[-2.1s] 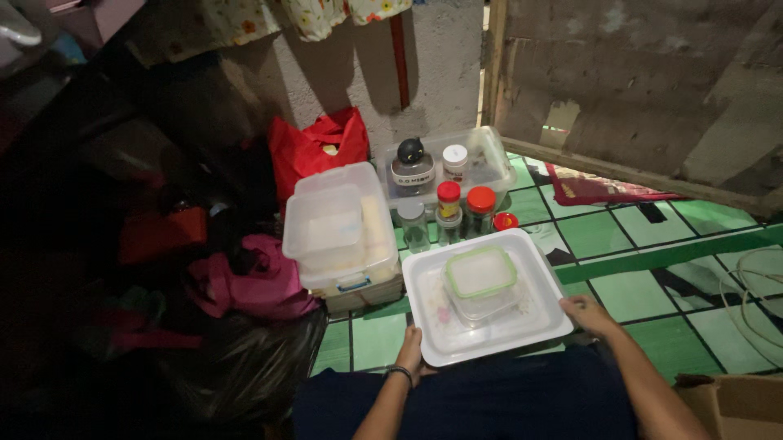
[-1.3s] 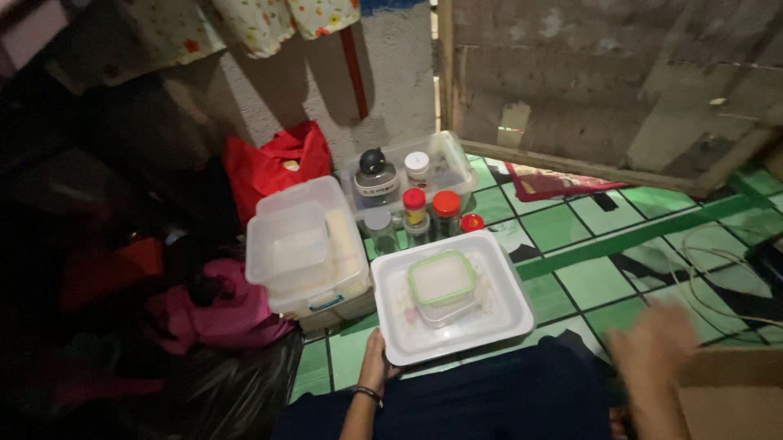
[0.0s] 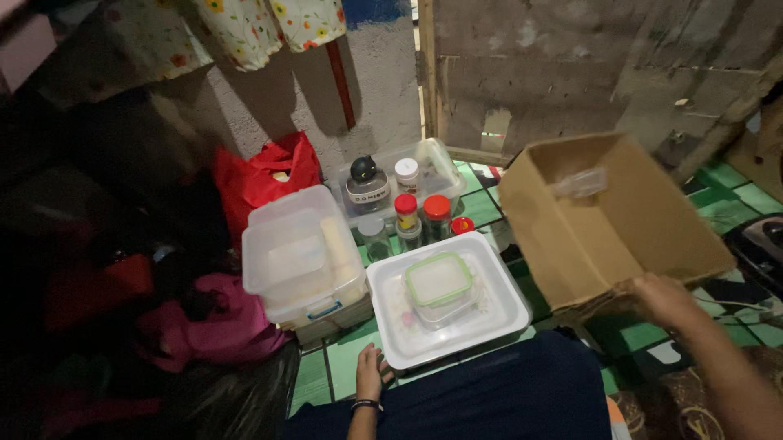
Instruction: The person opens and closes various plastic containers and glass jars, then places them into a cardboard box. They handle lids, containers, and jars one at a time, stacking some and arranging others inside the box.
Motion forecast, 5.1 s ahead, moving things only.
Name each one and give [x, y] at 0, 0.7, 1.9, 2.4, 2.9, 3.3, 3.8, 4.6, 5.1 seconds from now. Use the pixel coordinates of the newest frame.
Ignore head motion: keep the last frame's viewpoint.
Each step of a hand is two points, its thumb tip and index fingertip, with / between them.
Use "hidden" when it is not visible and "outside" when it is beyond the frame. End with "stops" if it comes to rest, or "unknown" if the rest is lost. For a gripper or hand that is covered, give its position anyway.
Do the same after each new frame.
small clear container with green-rimmed lid: [438, 288] [438, 288] [443, 286] [364, 351] [344, 362] [339, 368] stops
cardboard box: [608, 226] [600, 243] [587, 255] stops
large clear lid with moulded grip: [447, 301] [447, 301] [447, 301] [447, 301] [447, 301] [447, 301] [447, 301] [444, 294] [429, 299]
left hand: [371, 344]/[373, 338] [373, 344]/[374, 339] [412, 290]/[399, 292] [342, 358]/[344, 351] [334, 353]/[338, 360] [335, 361]/[307, 356] [422, 314]/[419, 299] [442, 289]/[442, 286] [414, 301]/[411, 291]
right hand: [631, 307]/[632, 298] [588, 322]/[575, 286] [467, 265]/[477, 260] [402, 345]/[397, 329] [405, 370]/[401, 351] [410, 360]/[404, 342] [505, 282]/[513, 275] [518, 278]/[521, 276] [500, 286]/[512, 286]

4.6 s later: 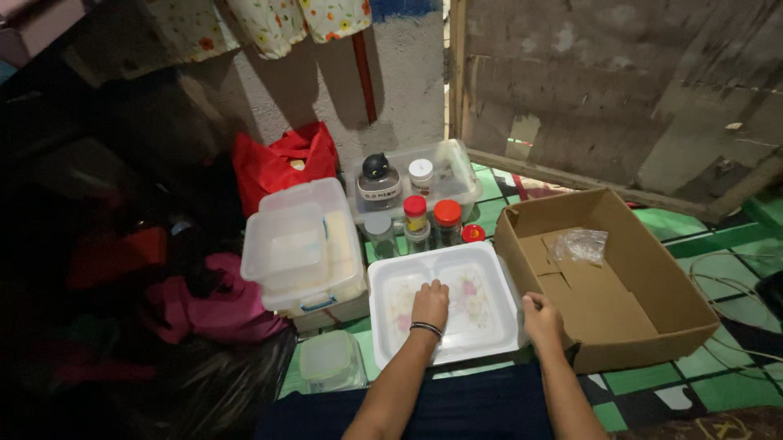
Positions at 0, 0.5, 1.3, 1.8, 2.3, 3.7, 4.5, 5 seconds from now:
white divided floral tray: [447, 304] [446, 302] [476, 274] [613, 262] [600, 275] [591, 280] stops
large clear lid with moulded grip: [445, 303] [424, 309] [292, 374] [333, 361] [338, 363] [280, 242] stops
large shallow clear container: hidden hidden [433, 370] [433, 370] [433, 370] [433, 370] [445, 313] [451, 330]
large flat clear lid: hidden hidden [433, 372] [433, 372] [433, 372] [433, 372] [445, 314] [451, 328]
left hand: [444, 298]/[444, 294] [409, 308]/[407, 298] [295, 376]/[302, 363] [331, 364]/[337, 353] [335, 360]/[338, 350] [252, 304]/[253, 295] [400, 351]/[388, 346] [395, 363]/[394, 356]
right hand: [525, 296]/[529, 295] [505, 302]/[519, 303] [548, 314]/[546, 305] [605, 311]/[627, 313] [592, 299]/[600, 293] [357, 238]/[363, 210] [505, 318]/[523, 310] [457, 329]/[472, 310]

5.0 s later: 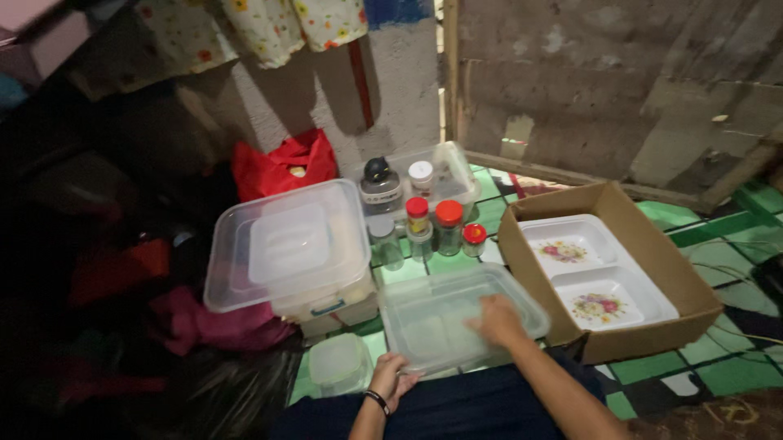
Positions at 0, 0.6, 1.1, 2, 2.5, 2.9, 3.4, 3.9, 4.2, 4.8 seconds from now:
large shallow clear container: [462, 320] [461, 324] [442, 298] [456, 245] [533, 350] [499, 338] [534, 359] [525, 414] [529, 416] [519, 385]
large flat clear lid: [462, 318] [461, 322] [442, 299] [457, 247] [536, 352] [501, 340] [537, 360] [531, 417] [537, 417] outside
left hand: [405, 359]/[403, 353] [408, 366]/[405, 352] [418, 357]/[417, 340] [439, 289]/[411, 266] [463, 376]/[446, 334] [447, 379]/[438, 346] [426, 364]/[460, 351] [420, 319]/[459, 332] [416, 329]/[461, 337] [414, 348]/[431, 346]
right hand: [465, 324]/[478, 304] [411, 375]/[419, 366] [438, 308]/[453, 308] [462, 426]/[462, 413] outside [576, 342]/[599, 343] [648, 334]/[654, 331] [613, 307]/[624, 320] [656, 311]/[660, 327] [706, 427]/[738, 404]

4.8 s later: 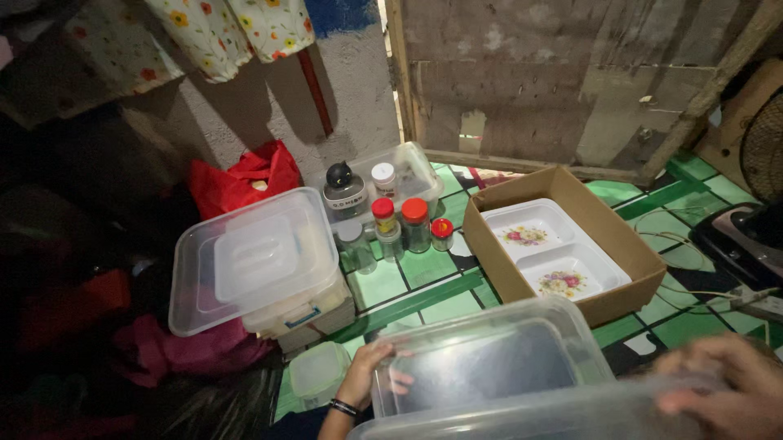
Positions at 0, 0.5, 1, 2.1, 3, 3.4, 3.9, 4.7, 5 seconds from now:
large clear lid with moulded grip: [254, 259] [254, 259] [254, 259] [254, 259] [254, 259] [254, 259] [235, 239] [434, 294] [427, 306]
large shallow clear container: [487, 364] [456, 270] [551, 236] [572, 242] stops
large flat clear lid: [538, 418] [623, 285] [594, 305] [496, 291] [430, 314] [428, 317] [428, 317] hidden hidden
left hand: [386, 345]/[403, 342] [389, 296]/[396, 289] [525, 258]/[500, 235] [417, 304]/[417, 300] [451, 328]/[454, 332] [286, 310]/[291, 313] [251, 295]/[249, 288] [386, 334]/[377, 326] [388, 342]/[377, 332]
right hand: [650, 374]/[673, 349] [753, 324]/[740, 326] [721, 330]/[693, 340] [585, 261]/[575, 263] [478, 293]/[503, 271] [478, 291]/[504, 269] [478, 294]/[500, 275] [498, 286]/[502, 271] [482, 294]/[496, 275]

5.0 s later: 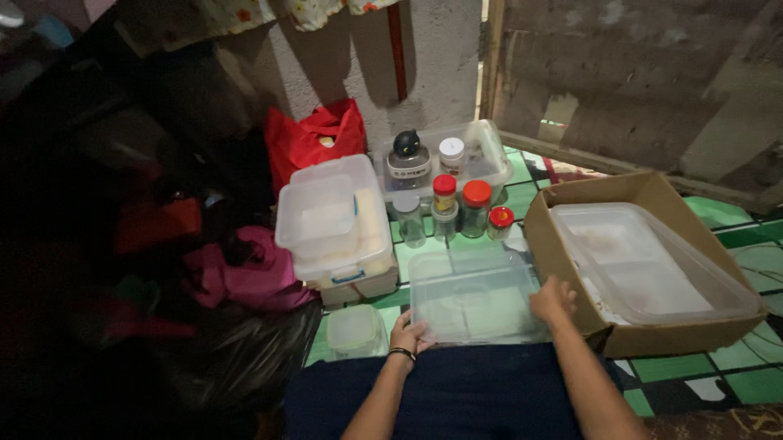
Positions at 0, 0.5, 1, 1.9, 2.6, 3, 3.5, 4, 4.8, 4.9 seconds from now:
large clear lid with moulded grip: [475, 297] [472, 292] [460, 288] stops
square translucent container: [317, 216] [317, 216] [314, 222] [496, 352] [494, 355] [486, 349] [484, 335] [480, 328] [420, 321] [418, 321]
square translucent lid: [316, 210] [316, 210] [313, 215] [500, 349] [494, 352] [486, 346] [485, 332] [487, 323] [504, 291] [499, 294]
left hand: [425, 322]/[416, 309] [421, 317]/[408, 297] [319, 244]/[284, 235] [450, 348]/[448, 317] [474, 301]/[488, 293] [462, 307]/[470, 293] [447, 304]/[454, 287] [441, 308]/[444, 291] [391, 319]/[375, 301] [385, 319]/[369, 304]
right hand: [532, 296]/[552, 279] [517, 301]/[533, 283] [512, 299]/[527, 281] [490, 277]/[496, 278] [490, 279]/[501, 286] [482, 277]/[493, 286] [508, 276]/[521, 295] [526, 268]/[528, 286] [541, 252]/[559, 274] [527, 259]/[549, 276]

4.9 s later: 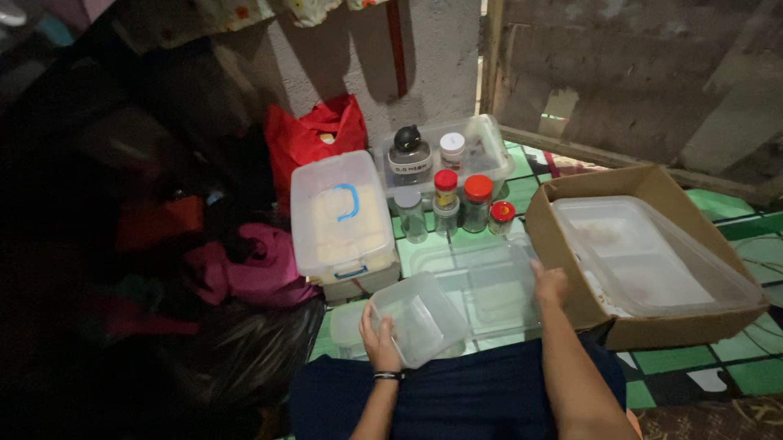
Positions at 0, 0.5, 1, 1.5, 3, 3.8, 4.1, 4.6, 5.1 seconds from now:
square translucent container: [418, 319] [425, 305] [595, 215] [622, 227] [607, 228] stops
clear storage box: [343, 229] [343, 229] [343, 229] [343, 229] [359, 300] [351, 310] [347, 311] [352, 312] [351, 322]
clear lid with blue handle: [341, 215] [341, 215] [341, 215] [341, 215] [356, 289] [349, 302] [344, 303] [348, 304] [352, 263]
left hand: [385, 317]/[369, 303] [389, 303]/[380, 292] [447, 304]/[425, 274] [312, 285]/[283, 281] [280, 267]/[268, 258] [266, 309]/[282, 301] [263, 315]/[279, 305] [263, 314]/[286, 303] [277, 319]/[277, 299]
right hand: [527, 255]/[549, 272] [473, 322]/[475, 281] [611, 255]/[601, 239] [580, 226]/[584, 213] [414, 267]/[427, 245] [415, 279]/[424, 262] [412, 280]/[417, 257] [408, 279]/[420, 257] [437, 254]/[433, 251]

